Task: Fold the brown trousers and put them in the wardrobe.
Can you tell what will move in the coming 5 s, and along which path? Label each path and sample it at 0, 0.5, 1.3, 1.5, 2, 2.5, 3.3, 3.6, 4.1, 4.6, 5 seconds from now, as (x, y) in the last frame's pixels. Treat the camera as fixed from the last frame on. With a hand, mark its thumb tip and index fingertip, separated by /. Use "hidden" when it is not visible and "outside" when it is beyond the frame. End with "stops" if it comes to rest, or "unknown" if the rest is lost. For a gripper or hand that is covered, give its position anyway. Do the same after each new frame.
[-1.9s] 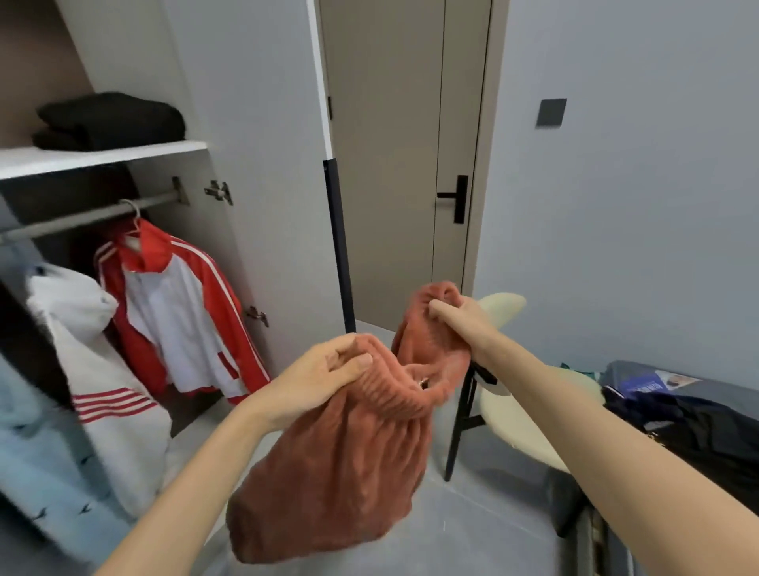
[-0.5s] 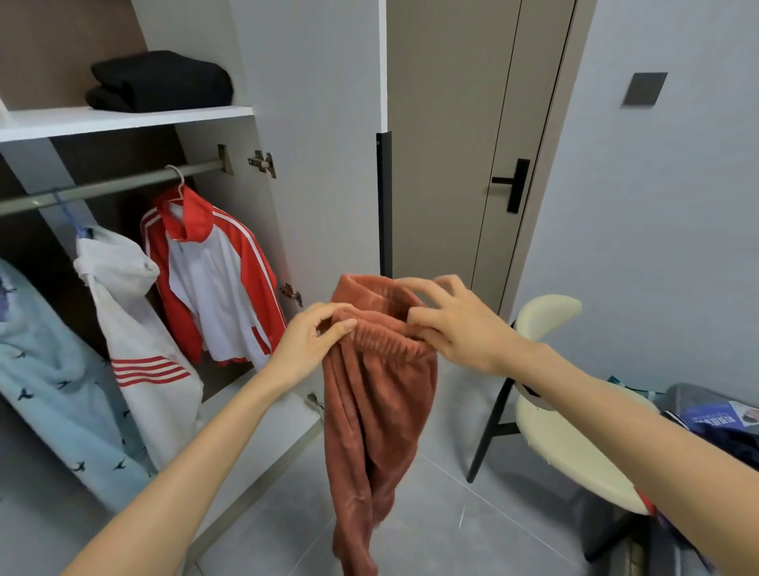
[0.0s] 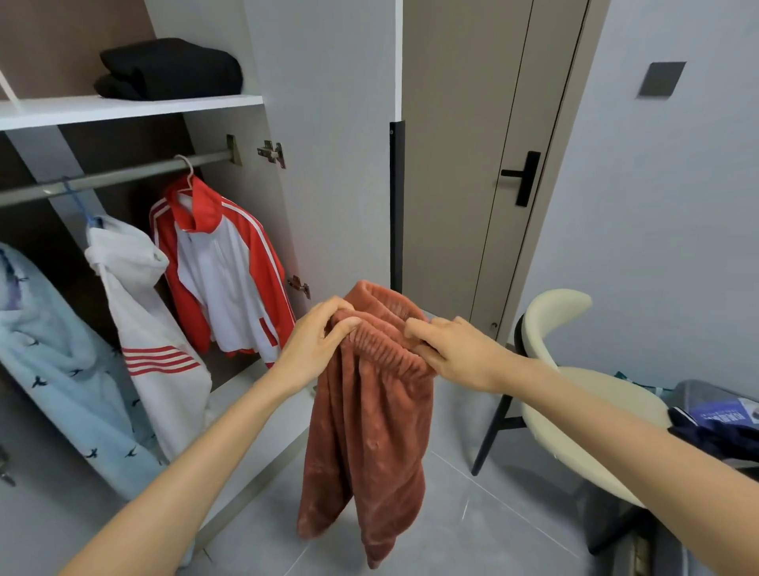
rust-brown fleece trousers: (370, 416) (402, 449) (456, 483) (494, 492) outside outside outside outside outside outside outside
left hand: (357, 316)/(359, 318) (362, 327)/(366, 337) (439, 405)/(423, 343) (505, 386)/(500, 366) outside outside outside outside outside outside outside
right hand: (416, 344)/(415, 347) (424, 371)/(438, 354) (501, 422)/(503, 390) (566, 432)/(584, 392) outside outside outside outside outside outside outside

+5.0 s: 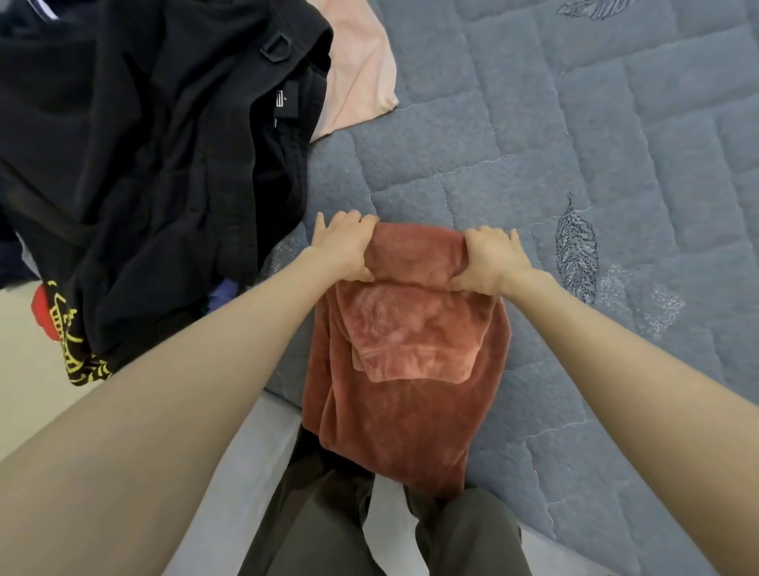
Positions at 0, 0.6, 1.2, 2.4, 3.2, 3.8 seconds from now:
rust-brown fleece trousers: (412, 350) (423, 259) (400, 296) (395, 305) (395, 292) (433, 210)
left hand: (374, 278)/(370, 223) (372, 50)/(399, 25) (318, 225)/(356, 192) (368, 214)/(380, 184) (360, 189)/(373, 146) (366, 239)/(383, 170)
right hand: (447, 286)/(464, 252) (574, 69)/(577, 44) (484, 267)/(475, 226) (438, 231)/(450, 205) (456, 201)/(466, 169) (489, 268)/(475, 199)

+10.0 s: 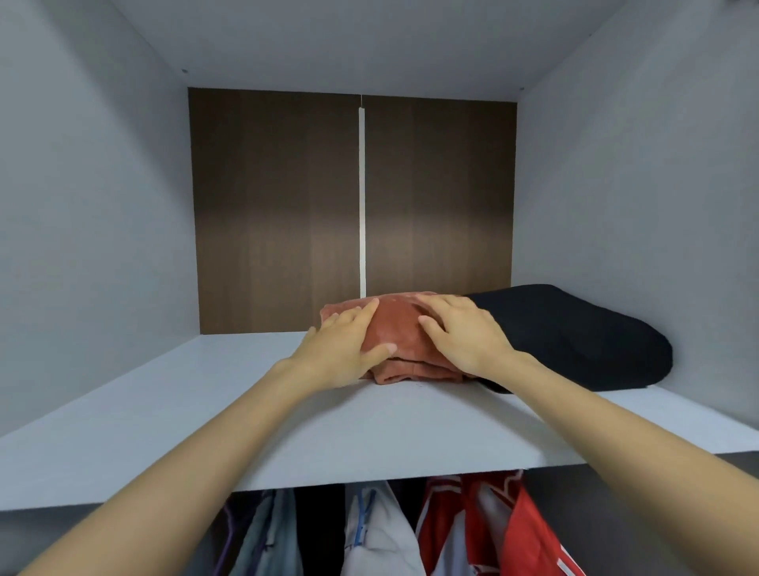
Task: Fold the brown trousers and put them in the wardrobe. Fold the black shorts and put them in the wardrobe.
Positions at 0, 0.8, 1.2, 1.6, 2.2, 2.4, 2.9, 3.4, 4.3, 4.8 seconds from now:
left hand: (394, 346)/(374, 294) outside/(566, 423) unknown
right hand: (423, 314)/(416, 293) (749, 541)/(671, 453) unknown

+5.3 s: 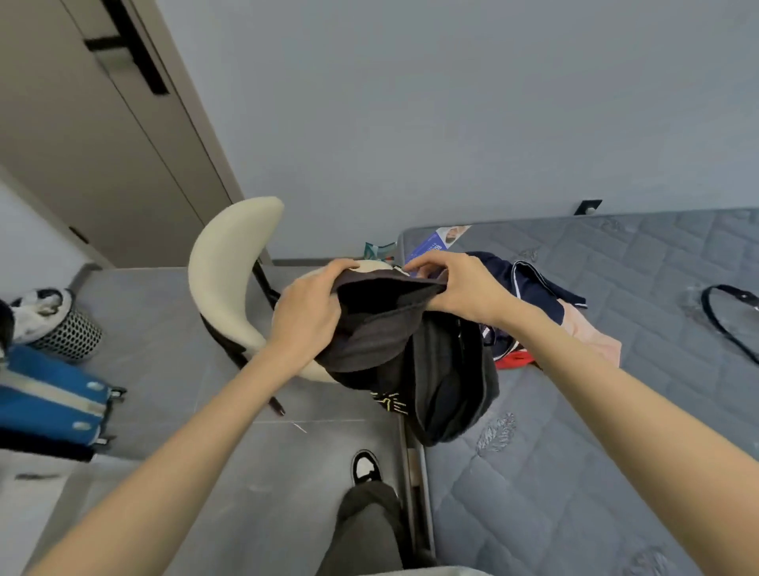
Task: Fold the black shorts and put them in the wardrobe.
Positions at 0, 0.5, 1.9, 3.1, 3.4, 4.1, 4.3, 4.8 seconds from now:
black shorts with yellow print: (409, 350) (170, 471) outside outside outside outside outside outside
left hand: (326, 288)/(357, 259) (9, 375)/(58, 325) outside outside outside outside outside outside
right hand: (412, 301)/(405, 275) (404, 375)/(399, 357) (150, 464)/(143, 454) (20, 382)/outside (85, 353)/(57, 348) (165, 391)/(143, 385) (188, 402)/(182, 401) (24, 395)/outside

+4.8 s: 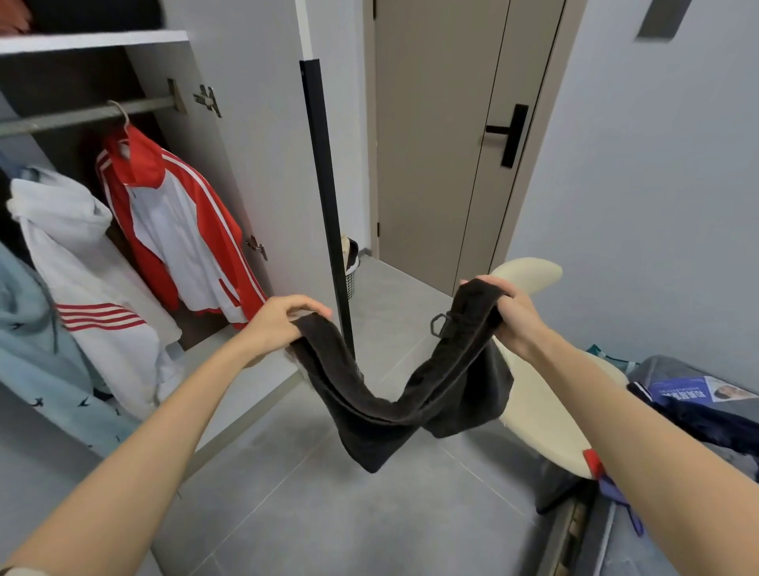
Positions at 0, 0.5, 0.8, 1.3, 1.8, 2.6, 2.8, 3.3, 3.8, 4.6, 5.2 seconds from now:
black shorts with yellow print: (397, 410) (411, 409) (384, 424) (400, 369) (470, 429) (589, 364) (591, 348) (592, 307) (582, 329) (564, 362) (557, 374)
left hand: (308, 329)/(329, 320) (393, 317)/(422, 285) (387, 307)/(400, 285) (328, 297)/(350, 282) (410, 325)/(425, 325) (544, 312)/(551, 314) (556, 291)/(567, 291) (575, 260)/(584, 259) (545, 314)/(559, 311) (542, 353)/(525, 343) (544, 353)/(518, 353)
right hand: (484, 303)/(470, 286) (422, 305)/(441, 289) (431, 428)/(416, 371) (467, 323)/(470, 314) (539, 370)/(542, 326) (649, 360)/(645, 342) (654, 328)/(645, 317) (663, 291)/(647, 280) (611, 351)/(607, 336) (572, 377)/(587, 388) (575, 365)/(596, 387)

